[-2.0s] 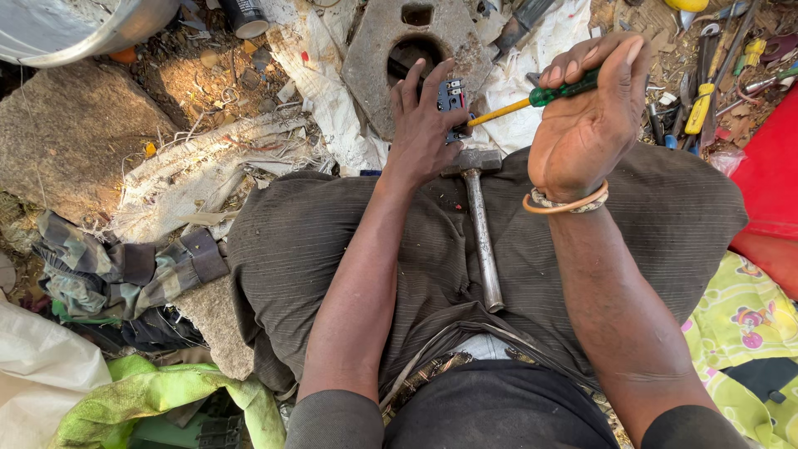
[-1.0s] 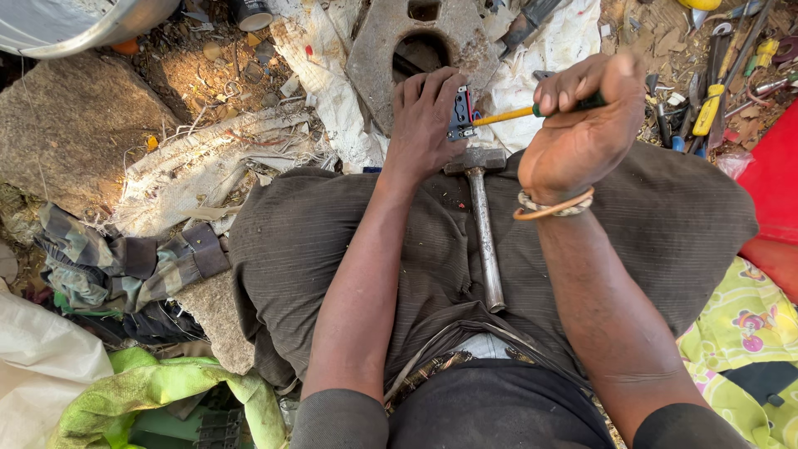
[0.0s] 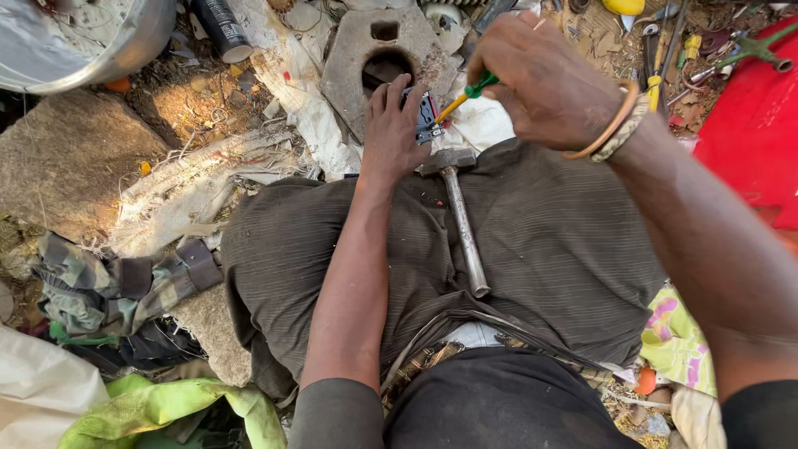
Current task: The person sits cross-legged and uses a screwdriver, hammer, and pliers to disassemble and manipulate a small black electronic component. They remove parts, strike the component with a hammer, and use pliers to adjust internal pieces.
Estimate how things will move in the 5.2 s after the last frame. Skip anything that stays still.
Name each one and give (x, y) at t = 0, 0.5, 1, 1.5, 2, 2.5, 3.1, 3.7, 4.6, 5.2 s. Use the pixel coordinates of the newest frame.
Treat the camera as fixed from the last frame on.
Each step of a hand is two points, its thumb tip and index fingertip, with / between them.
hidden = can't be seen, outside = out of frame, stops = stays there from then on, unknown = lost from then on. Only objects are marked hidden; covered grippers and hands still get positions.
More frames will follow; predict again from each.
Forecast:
small black electrical component: (425, 117) (424, 109) (423, 110) (423, 108) (424, 109) (424, 108) (424, 109) (424, 104) (417, 100) (419, 98)
green-handled screwdriver: (473, 90) (486, 78) (480, 81) (473, 69) (490, 82) (491, 80) (480, 76) (508, 62) (502, 66) (501, 63)
left hand: (421, 146)/(419, 87) (423, 144)/(423, 81) (427, 143)/(420, 82) (425, 142)/(419, 79) (425, 140)/(418, 79) (426, 141)/(419, 78) (425, 140)/(419, 79) (426, 135)/(414, 74) (430, 126)/(406, 68) (430, 128)/(408, 70)
right hand: (486, 99)/(481, 81) (460, 94)/(476, 44) (452, 98)/(465, 68) (453, 90)/(463, 59) (461, 92)/(475, 70) (457, 95)/(472, 74) (453, 95)/(467, 65) (485, 68)/(514, 35) (476, 72)/(564, 26) (478, 67)/(567, 23)

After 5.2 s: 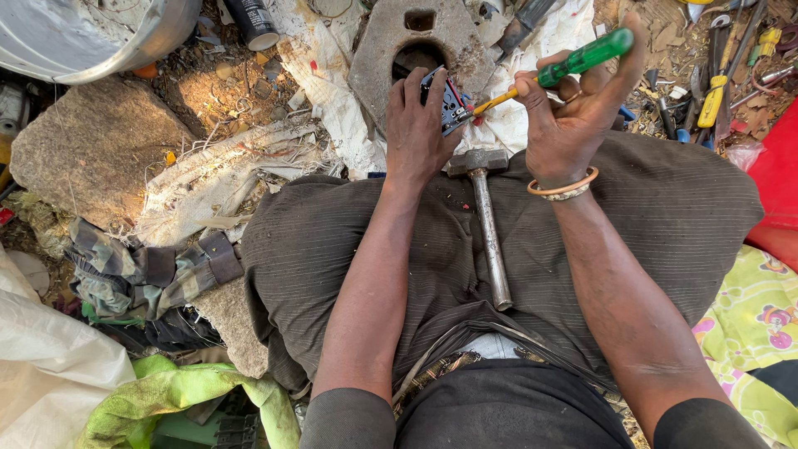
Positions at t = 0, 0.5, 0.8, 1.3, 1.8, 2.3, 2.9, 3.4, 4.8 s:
small black electrical component: (451, 102) (451, 102) (449, 102) (451, 103) (452, 107) (449, 104) (451, 107) (450, 103) (494, 159)
green-handled screwdriver: (549, 77) (541, 75) (546, 79) (541, 84) (542, 87) (548, 85) (538, 90) (534, 84) hidden
left hand: (461, 134)/(442, 72) (461, 134)/(442, 72) (457, 134)/(440, 71) (458, 131)/(442, 71) (459, 137)/(446, 77) (456, 134)/(441, 72) (459, 136)/(442, 72) (459, 134)/(442, 69) (518, 205)/(488, 121)
right hand: (521, 78)/(633, 38) (511, 84)/(596, 31) (513, 80)/(567, 44) (646, 31)/(590, 72) (557, 81)/(586, 59) (556, 83)/(586, 72) (493, 102)/(513, 55) (500, 100)/(521, 51) (539, 122)/(482, 112)

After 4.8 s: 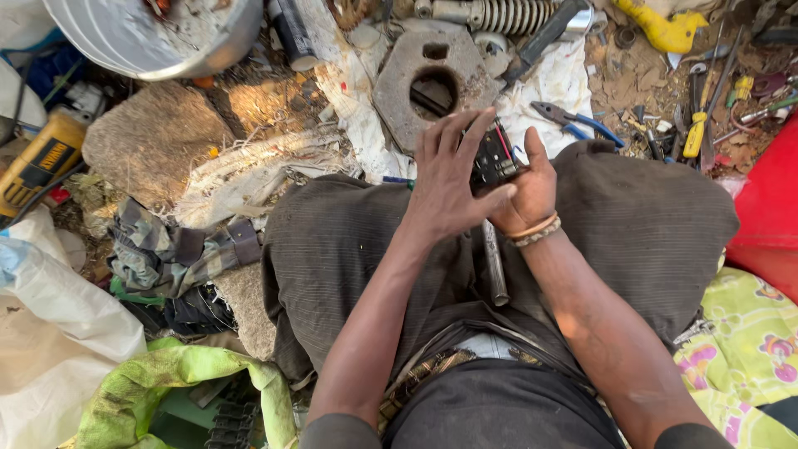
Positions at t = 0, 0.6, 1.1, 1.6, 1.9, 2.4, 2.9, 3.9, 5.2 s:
small black electrical component: (494, 155) (510, 159) (574, 137) (571, 138) (559, 139) (506, 153) (498, 168) (416, 131) (426, 148)
left hand: (513, 194)/(489, 117) (429, 152)/(457, 135) (386, 141)/(396, 172) (335, 160)/(342, 186) (155, 289)/(179, 295) outside (522, 212)/(506, 125) (374, 124)/(417, 93) (384, 128)/(438, 95)
right hand: (535, 126)/(485, 117) (543, 153)/(518, 120) (623, 125)/(583, 105) (621, 129)/(577, 110) (606, 126)/(567, 108) (548, 130)/(508, 121) (565, 135)/(486, 135) (477, 164)/(472, 143) (447, 165)/(447, 140)

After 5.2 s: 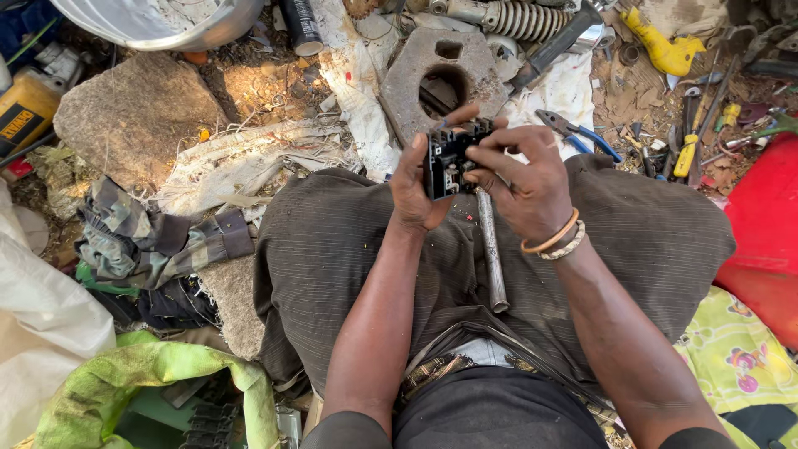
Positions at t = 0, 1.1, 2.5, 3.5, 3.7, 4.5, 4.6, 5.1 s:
small black electrical component: (455, 160) (502, 185) (484, 167) (437, 129) (430, 128) (466, 103) (463, 104) (456, 97)
metal hammer: (489, 239) (489, 239) (489, 239) (489, 239) (489, 239) (499, 221) (507, 226) (501, 139)
left hand: (415, 136)/(471, 106) (505, 181)/(503, 142) (493, 198)/(477, 125) (430, 162)/(417, 100) (426, 158)/(413, 101) (454, 141)/(447, 76) (454, 141)/(443, 76) (461, 141)/(440, 81)
right hand: (474, 179)/(478, 154) (556, 156)/(493, 152) (512, 157)/(495, 155) (631, 429)/(611, 414) (566, 313)/(558, 303) (491, 209)/(485, 212) (495, 211)/(491, 207) (488, 148)/(514, 98)

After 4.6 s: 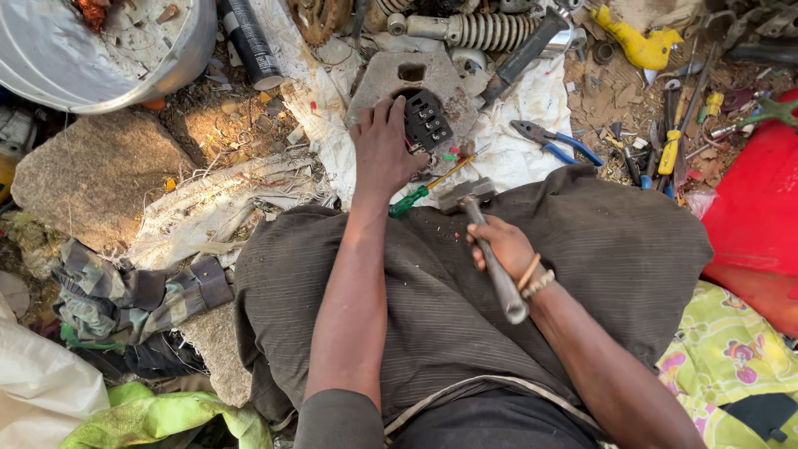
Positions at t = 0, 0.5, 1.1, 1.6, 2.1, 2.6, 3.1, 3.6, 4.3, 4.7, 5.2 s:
small black electrical component: (425, 121) (416, 116) (408, 113) (411, 119) (418, 117) (415, 114) (411, 122) (362, 87) (314, 53) (324, 55) (364, 58)
metal hammer: (483, 239) (460, 158) (475, 138) (503, 111) (501, 138) (485, 118) (497, 123) (461, 240) (462, 248) stops
left hand: (421, 158)/(401, 96) (428, 158)/(398, 101) (409, 156)/(381, 93) (415, 158)/(382, 103) (421, 154)/(392, 94) (420, 153)/(388, 86) (422, 147)/(379, 76) (318, 95)/(349, 87) (266, 79)/(294, 51) (276, 79)/(306, 55) (319, 78)/(353, 60)
right hand: (470, 224)/(467, 218) (453, 166)/(473, 114) (460, 162)/(487, 115) (476, 145)/(508, 102) (485, 161)/(511, 117) (465, 149)/(493, 105) (481, 145)/(510, 98) (454, 239)/(457, 233) (423, 130)/(413, 128) (417, 127)/(421, 128) (481, 137)/(491, 133)

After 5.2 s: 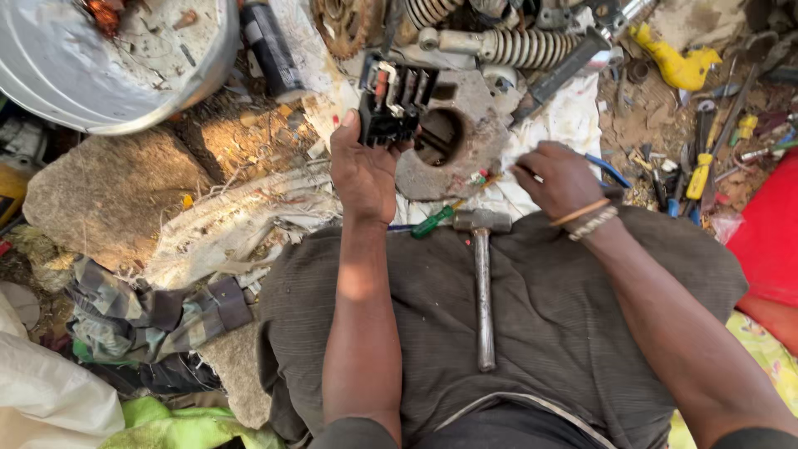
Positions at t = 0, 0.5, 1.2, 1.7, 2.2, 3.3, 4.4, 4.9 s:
small black electrical component: (397, 100) (392, 110) (436, 107) (410, 98) (457, 170) (400, 183) (406, 181) (436, 184)
left hand: (349, 122)/(384, 99) (341, 132)/(378, 104) (383, 116)/(425, 95) (369, 119)/(401, 99) (469, 198)/(435, 142) (410, 218)/(374, 166) (416, 222)/(377, 164) (428, 222)/(411, 165)
right hand: (512, 171)/(522, 166) (441, 158)/(444, 159) (424, 147)/(426, 144) (473, 146)/(477, 142) (462, 309)/(488, 270) (476, 202)/(482, 193) (579, 310)/(588, 262) (483, 372)/(494, 329)

